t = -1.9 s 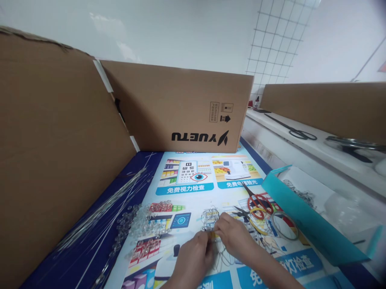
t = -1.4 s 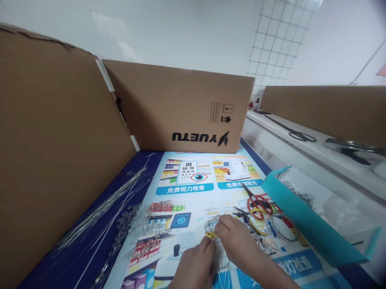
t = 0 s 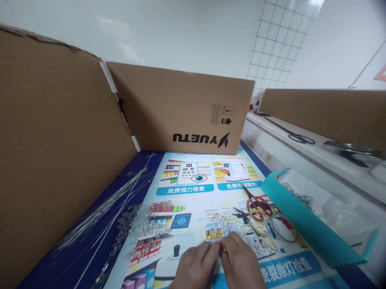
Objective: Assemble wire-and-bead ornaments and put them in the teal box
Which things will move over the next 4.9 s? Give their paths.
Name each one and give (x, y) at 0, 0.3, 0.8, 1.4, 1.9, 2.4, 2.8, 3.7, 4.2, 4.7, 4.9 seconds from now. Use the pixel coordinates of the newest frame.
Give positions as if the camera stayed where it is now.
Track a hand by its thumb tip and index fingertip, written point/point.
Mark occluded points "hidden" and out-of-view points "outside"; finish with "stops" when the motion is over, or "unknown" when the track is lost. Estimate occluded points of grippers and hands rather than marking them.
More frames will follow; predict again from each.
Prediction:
wire-and-bead ornament: (218, 234) (220, 235) (216, 233) (213, 229) (213, 234) (211, 232) (213, 232) (212, 226) (215, 230) stops
left hand: (211, 256)/(218, 245) (213, 255)/(220, 246) (210, 248)/(215, 246) (206, 239)/(213, 241) (207, 244)/(212, 250) (209, 242)/(212, 248) (211, 245)/(214, 251) (209, 241)/(215, 242) (208, 244)/(216, 242) stops
right hand: (227, 249)/(221, 253) (228, 251)/(222, 256) (222, 255)/(216, 248) (226, 242)/(218, 242) (226, 241)/(218, 244) (225, 250)/(216, 243) (224, 244)/(218, 247) (224, 241)/(219, 242) (223, 247)/(219, 247) (222, 246)/(220, 251) (220, 245)/(219, 249)

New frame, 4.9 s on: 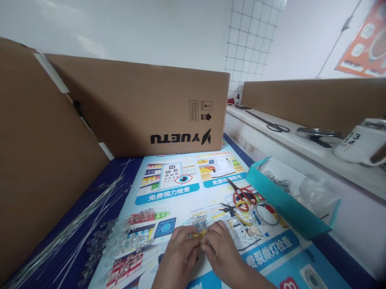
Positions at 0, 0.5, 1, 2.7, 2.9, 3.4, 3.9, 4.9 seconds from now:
thin wire strand: hidden hidden hidden (312, 254) (306, 248) (198, 248) (199, 243) (201, 241)
left hand: (194, 246)/(203, 247) (194, 245)/(198, 243) (195, 246)/(197, 238) (193, 243)/(191, 236) (193, 240)/(195, 238) (191, 240)/(196, 241) (190, 243)/(196, 245) (195, 241)/(201, 246)
right hand: (206, 243)/(205, 248) (205, 244)/(204, 244) (203, 242)/(201, 240) (323, 264)/(320, 268) (306, 256)/(306, 254) (207, 253)/(202, 254) (209, 247)/(204, 247) (208, 242)/(201, 243)

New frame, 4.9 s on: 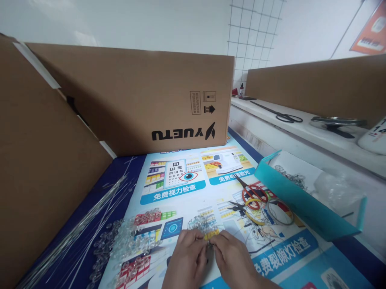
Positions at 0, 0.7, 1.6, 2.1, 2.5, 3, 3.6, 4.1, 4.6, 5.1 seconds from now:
left hand: (204, 246)/(212, 251) (203, 251)/(209, 253) (207, 249)/(215, 248) (209, 245)/(216, 252) (202, 257)/(217, 253) (200, 251)/(209, 252) (210, 249)/(215, 253) (207, 248)/(214, 248) (208, 248)/(219, 246) (209, 250)/(217, 251)
right hand: (219, 245)/(210, 246) (221, 246)/(211, 247) (222, 248)/(213, 249) (222, 247)/(214, 249) (221, 248)/(213, 249) (221, 249)/(214, 249) (221, 251)/(214, 252) (221, 252)/(215, 254) (223, 254)/(218, 255) (224, 256)/(218, 254)

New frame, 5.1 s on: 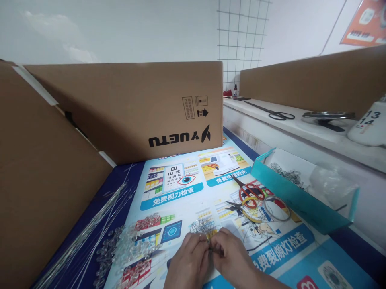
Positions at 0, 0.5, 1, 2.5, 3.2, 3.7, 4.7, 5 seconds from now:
left hand: (205, 249)/(214, 250) (205, 250)/(212, 250) (203, 248)/(211, 246) (206, 249)/(207, 257) (205, 249)/(208, 255) (205, 250)/(206, 258) (204, 254)/(208, 261) (207, 251)/(209, 260)

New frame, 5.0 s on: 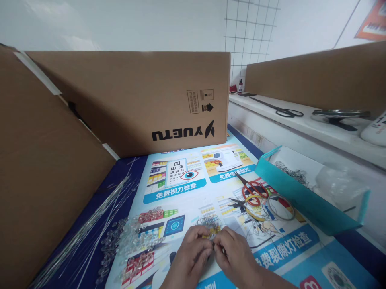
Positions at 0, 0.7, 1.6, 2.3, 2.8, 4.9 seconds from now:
wire-and-bead ornament: (209, 230) (208, 232) (204, 241) (203, 243) (204, 245) (210, 240)
left hand: (211, 248)/(213, 257) (209, 247)/(215, 247) (204, 249)/(207, 254) (204, 252)/(208, 255) (208, 252)/(211, 247) (206, 253)/(216, 247)
right hand: (220, 245)/(217, 249) (219, 246)/(215, 250) (219, 254)/(214, 254) (216, 252)/(211, 253) (217, 249)/(214, 253) unknown

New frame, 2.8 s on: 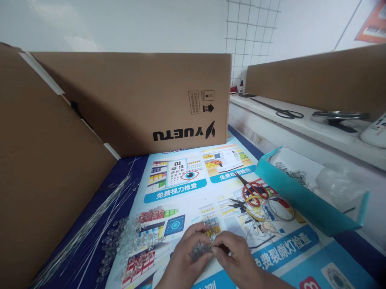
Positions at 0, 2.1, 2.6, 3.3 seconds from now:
wire-and-bead ornament: (205, 244) (211, 239) (212, 239) (213, 241)
thin wire strand: (214, 246) hidden hidden (216, 256)

